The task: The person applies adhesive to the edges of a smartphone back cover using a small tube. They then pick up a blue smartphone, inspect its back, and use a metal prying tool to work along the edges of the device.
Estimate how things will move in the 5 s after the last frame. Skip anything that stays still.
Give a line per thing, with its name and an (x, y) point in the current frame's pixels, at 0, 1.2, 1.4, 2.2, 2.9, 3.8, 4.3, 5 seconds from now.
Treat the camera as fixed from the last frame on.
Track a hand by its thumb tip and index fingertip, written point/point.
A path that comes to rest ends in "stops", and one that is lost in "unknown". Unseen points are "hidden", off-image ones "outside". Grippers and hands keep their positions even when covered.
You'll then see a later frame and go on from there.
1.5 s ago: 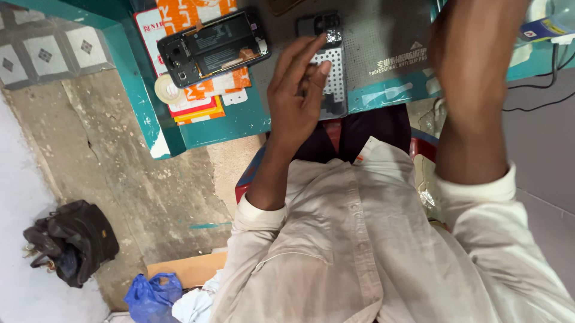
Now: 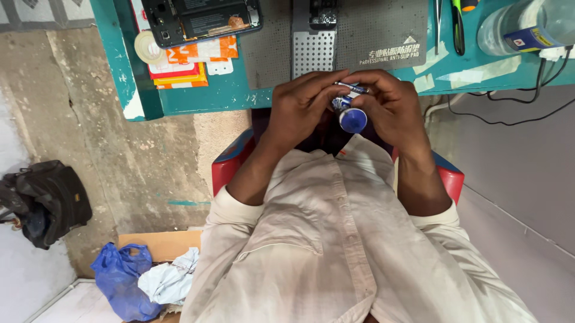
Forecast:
small adhesive tube: (349, 100) (338, 112) (333, 118) (357, 105) (358, 104) (347, 103) (364, 48) (325, 3)
blue tube cap: (354, 122) (332, 139) hidden hidden (335, 109) hidden hidden hidden
left hand: (340, 87)/(346, 68) (335, 98)/(336, 84) (336, 107)/(340, 93) (326, 120)/(335, 97) (331, 120)/(336, 104) (321, 123)/(320, 113) (291, 82)/(296, 80) (302, 43)/(283, 10)
right hand: (354, 92)/(349, 77) (348, 103)/(348, 94) (344, 110)/(347, 95) (358, 109)/(357, 91) (362, 101)/(361, 87) (354, 101)/(350, 91) (368, 48)/(369, 36) (335, 3)/outside

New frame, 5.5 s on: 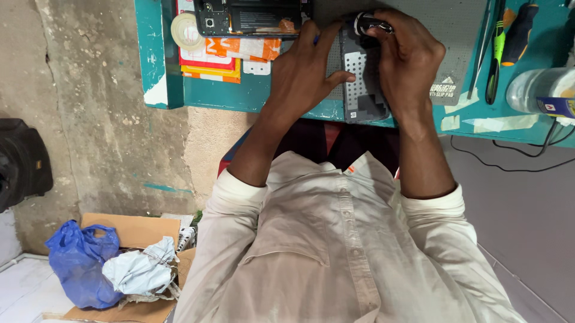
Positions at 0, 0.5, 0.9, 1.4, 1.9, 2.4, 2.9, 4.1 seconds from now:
small adhesive tube: (371, 24) (366, 26) (365, 28) (365, 34) (365, 40) (366, 58) (366, 67) (366, 93)
left hand: (351, 82)/(336, 23) (352, 82)/(334, 18) (353, 81)/(334, 18) (351, 80)/(335, 21) (351, 79)/(337, 22) (346, 95)/(338, 25) (342, 97)/(337, 24) (341, 99)/(335, 22)
right hand: (383, 25)/(377, 11) (378, 27)/(373, 15) (381, 29)/(372, 17) (380, 35)/(373, 23) (385, 45)/(374, 30) (384, 60)/(374, 47) (388, 71)/(375, 56) (385, 93)/(374, 82)

